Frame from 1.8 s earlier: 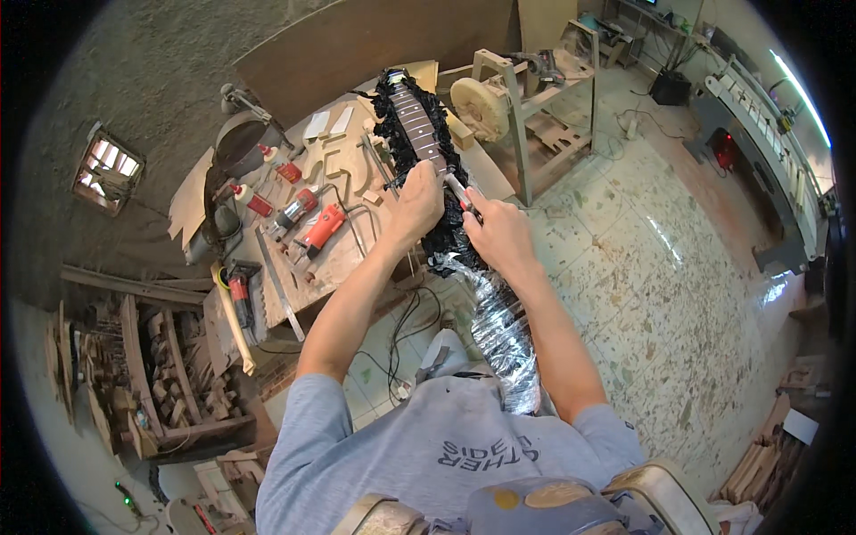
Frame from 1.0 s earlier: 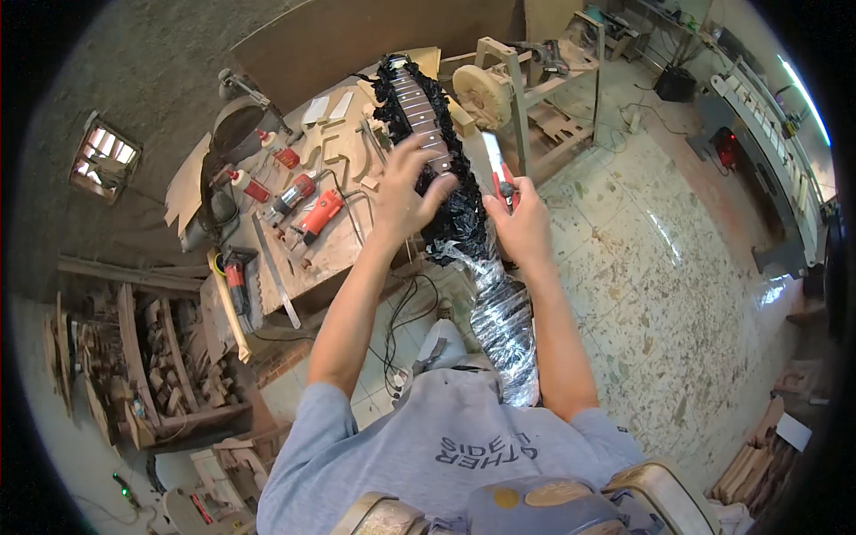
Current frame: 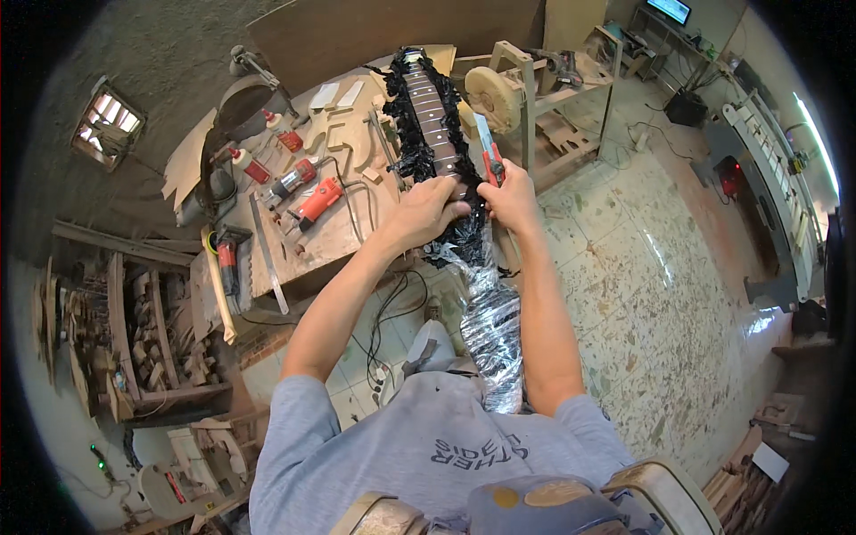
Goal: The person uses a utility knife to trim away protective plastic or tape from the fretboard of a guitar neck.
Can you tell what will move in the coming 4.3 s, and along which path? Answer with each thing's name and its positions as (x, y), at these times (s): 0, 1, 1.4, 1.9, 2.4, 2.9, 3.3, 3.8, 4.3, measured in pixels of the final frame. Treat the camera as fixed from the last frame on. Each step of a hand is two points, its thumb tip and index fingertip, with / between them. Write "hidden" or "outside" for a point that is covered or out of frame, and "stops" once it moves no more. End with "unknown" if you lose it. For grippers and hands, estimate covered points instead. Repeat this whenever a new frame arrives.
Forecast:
red utility knife: (491, 155) (489, 159) (493, 158) (482, 235) (476, 239) (479, 250) (489, 272) (485, 255) (481, 255)
left hand: (464, 207)/(453, 195) (461, 239)/(443, 234) (458, 238)/(443, 231) (455, 239)/(453, 218) (453, 239)/(452, 229) (452, 236)/(453, 228) (439, 222)/(435, 216) (460, 247)/(450, 236) (460, 243)/(458, 236)
right hand: (479, 187)/(487, 181) (490, 185)/(498, 175) (490, 181)/(501, 172) (492, 261)/(495, 225) (483, 274)/(488, 238) (481, 285)/(489, 249) (490, 304)/(500, 266) (488, 290)/(498, 252) (486, 291)/(494, 256)

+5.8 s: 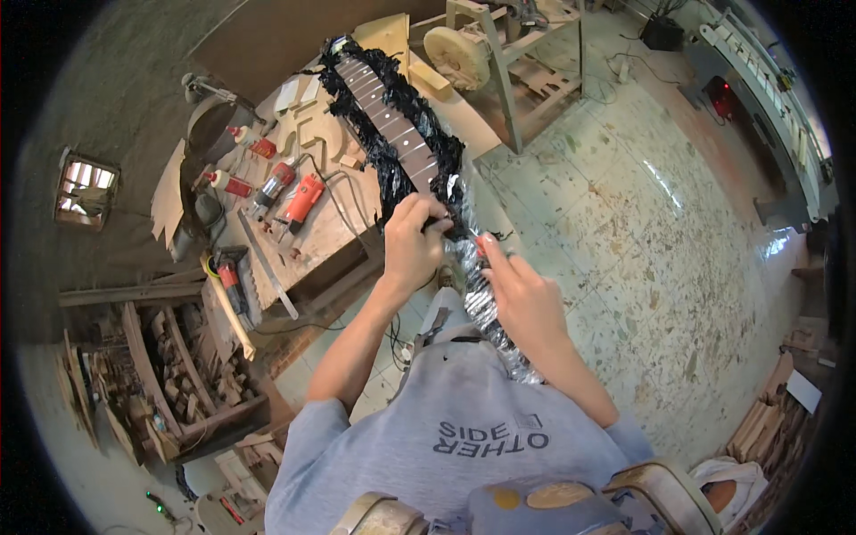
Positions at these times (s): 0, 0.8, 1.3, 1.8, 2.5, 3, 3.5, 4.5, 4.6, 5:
red utility knife: (477, 242) (500, 254) (486, 244) (514, 284) (490, 177) (473, 183) (487, 181) (591, 292) (588, 288) (532, 260)
left hand: (443, 228)/(440, 219) (462, 245)/(453, 228) (456, 233)/(452, 227) (437, 230)/(433, 225) (457, 244)/(455, 232) (452, 249)/(448, 245) (438, 240)/(433, 236) (424, 278)/(420, 280) (431, 277)/(420, 270) (464, 255)/(453, 232)
right hand: (488, 279)/(489, 240) (509, 285)/(512, 247) (497, 281)/(497, 243) (521, 319)/(523, 280) (465, 217)/(497, 203) (483, 208)/(496, 203) (481, 201)/(495, 201) (592, 289)/(589, 277) (588, 290)/(586, 270) (535, 279)/(534, 260)

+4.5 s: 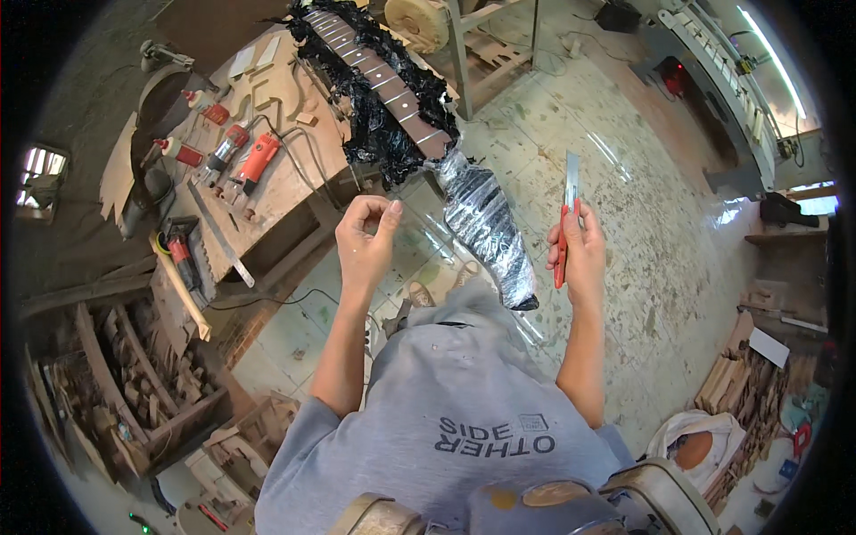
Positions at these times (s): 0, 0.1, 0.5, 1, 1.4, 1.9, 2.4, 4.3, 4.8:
red utility knife: (566, 217) (563, 212) (508, 183) (505, 184) (478, 193) (472, 189) (513, 159) (474, 127) (503, 189)
left hand: (399, 204)/(392, 210) (408, 201)/(394, 197) (440, 180)/(427, 158) (437, 173)/(434, 167) (428, 179)/(430, 174) (430, 180)/(433, 173) (427, 188)/(431, 178) (447, 204)/(435, 186) (441, 198)/(438, 190)
right hand: (567, 212)/(561, 204) (564, 212)/(558, 197) (512, 200)/(509, 184) (504, 198)/(499, 178) (493, 219)/(487, 182) (488, 220)/(483, 181) (491, 175)/(497, 156) (473, 156)/(478, 144) (513, 207)/(501, 172)

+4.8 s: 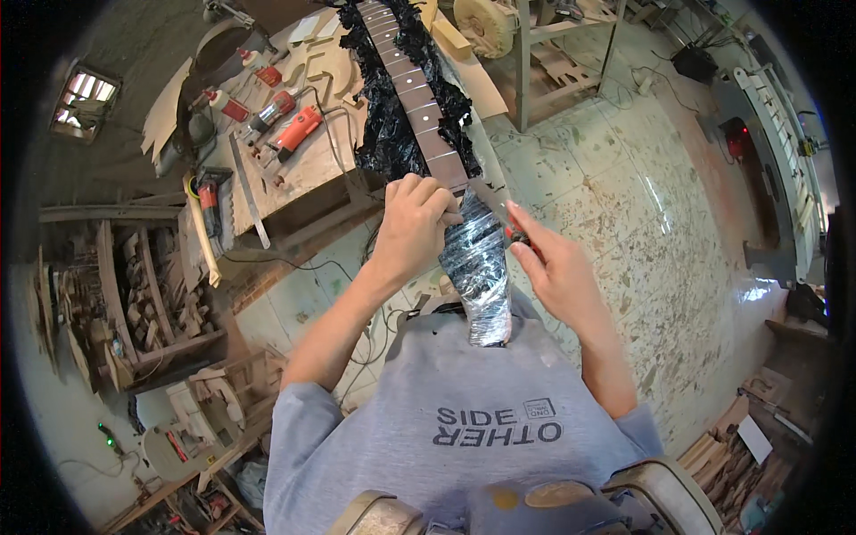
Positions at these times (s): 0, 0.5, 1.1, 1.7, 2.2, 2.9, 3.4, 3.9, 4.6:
red utility knife: (508, 225) (487, 240) (489, 249) (507, 244) (493, 255) (510, 288) (506, 261) (497, 264) (530, 283)
left hand: (449, 217)/(446, 209) (446, 217)/(446, 214) (442, 215)/(441, 215) (457, 241)/(452, 204) (451, 233)/(447, 226) (453, 236)/(445, 229) (456, 252)/(455, 230) (447, 241)/(442, 233) (456, 258)/(450, 235)
right hand: (514, 246)/(511, 207) (499, 266)/(493, 225) (503, 278)/(495, 238) (517, 268)/(513, 229) (502, 279)/(497, 238) (520, 308)/(513, 267) (515, 284)/(510, 245) (510, 291)/(503, 251) (534, 310)/(530, 266)

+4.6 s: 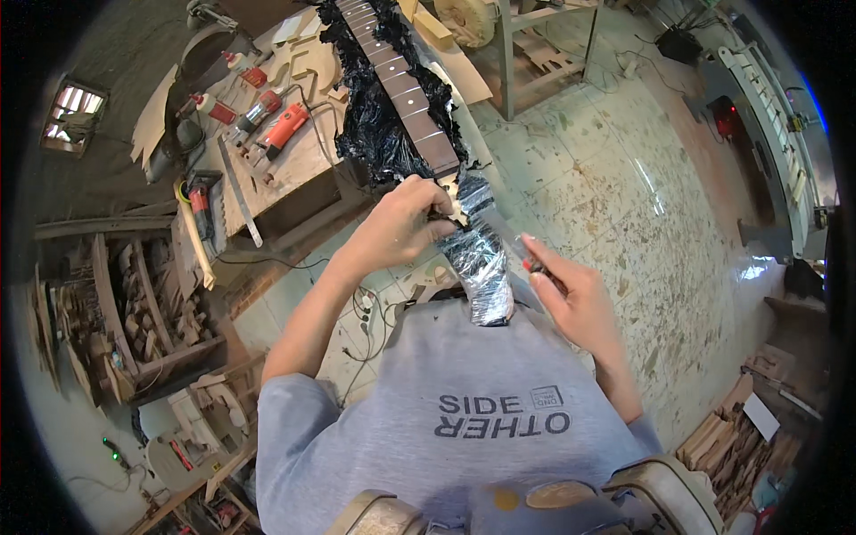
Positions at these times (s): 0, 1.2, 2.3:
red utility knife: (526, 257) (535, 252) (494, 176)
left hand: (449, 237)/(441, 213) (454, 268)/(438, 238) (431, 258)/(439, 253)
right hand: (532, 284)/(525, 240) (541, 278)/(532, 235) (485, 204)/(508, 198)

